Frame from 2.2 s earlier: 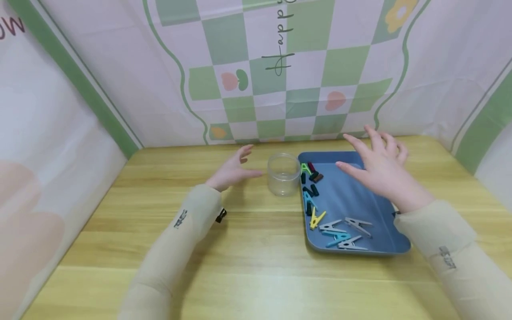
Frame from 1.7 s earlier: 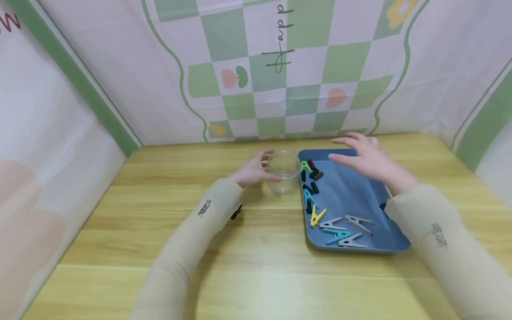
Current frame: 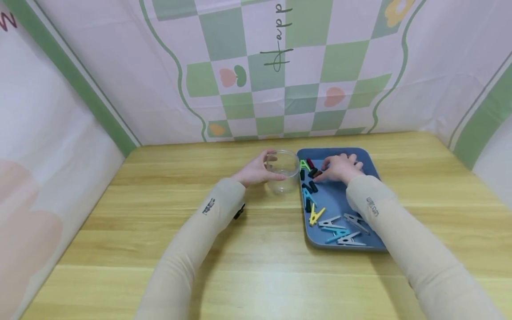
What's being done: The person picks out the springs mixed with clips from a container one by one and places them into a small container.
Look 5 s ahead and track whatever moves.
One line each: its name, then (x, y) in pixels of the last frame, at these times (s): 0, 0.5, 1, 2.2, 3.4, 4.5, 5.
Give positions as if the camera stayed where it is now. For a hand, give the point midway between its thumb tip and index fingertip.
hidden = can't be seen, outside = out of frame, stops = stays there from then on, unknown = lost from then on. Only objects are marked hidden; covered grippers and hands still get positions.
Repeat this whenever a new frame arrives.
brown spring: (318, 173) (318, 173) (319, 172) (320, 159) (298, 147) (284, 156) (290, 188)
right hand: (330, 175) (329, 176) (331, 176) (331, 159) (310, 149) (297, 157) (298, 156)

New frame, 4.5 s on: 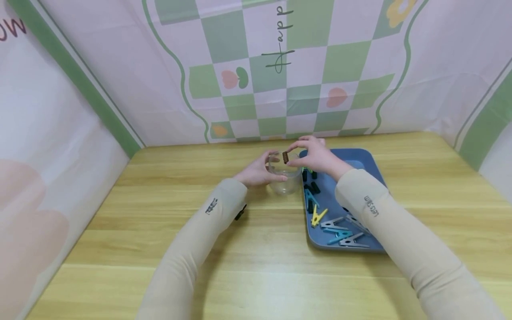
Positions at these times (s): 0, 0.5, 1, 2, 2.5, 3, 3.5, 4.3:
brown spring: (286, 157) (292, 189) stops
right hand: (299, 157) (300, 157) (304, 155) (327, 178) (327, 185) stops

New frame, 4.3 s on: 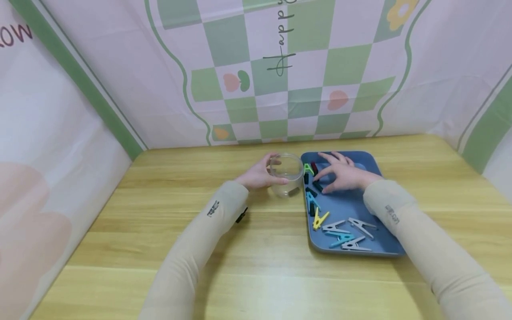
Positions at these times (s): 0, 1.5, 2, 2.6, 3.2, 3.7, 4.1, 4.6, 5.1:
dark green spring: (318, 187) (318, 167) (308, 159) (300, 159) (293, 160) (290, 163) (275, 187) stops
right hand: (329, 187) (330, 168) (319, 161) unknown

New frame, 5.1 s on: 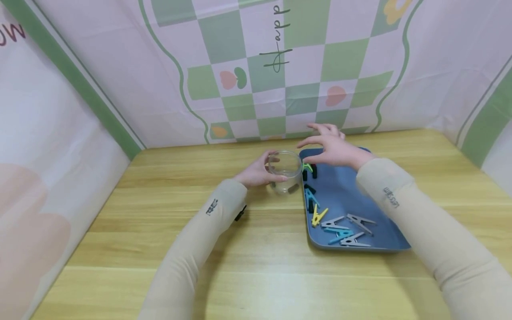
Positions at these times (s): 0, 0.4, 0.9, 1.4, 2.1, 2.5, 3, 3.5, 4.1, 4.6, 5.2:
right hand: (312, 155) (322, 158) (326, 166) (326, 174) (328, 177) (328, 177) (328, 176) (329, 177) (330, 177) (331, 176) (333, 171)

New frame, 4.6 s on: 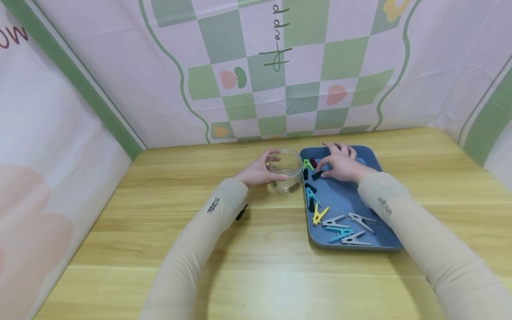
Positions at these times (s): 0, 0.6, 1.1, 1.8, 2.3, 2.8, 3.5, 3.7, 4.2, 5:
dark green spring: (317, 175) (319, 170) (320, 163) (311, 152) (296, 154) (289, 156) (278, 186) stops
right hand: (331, 175) (334, 170) (335, 164) (325, 153) (311, 154) (304, 156) (300, 154) (302, 153) (309, 151) (321, 150)

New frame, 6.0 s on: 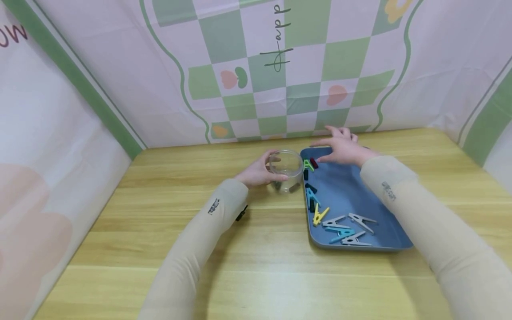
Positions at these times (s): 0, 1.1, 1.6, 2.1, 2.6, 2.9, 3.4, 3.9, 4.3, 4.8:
right hand: (325, 154) (326, 160) stops

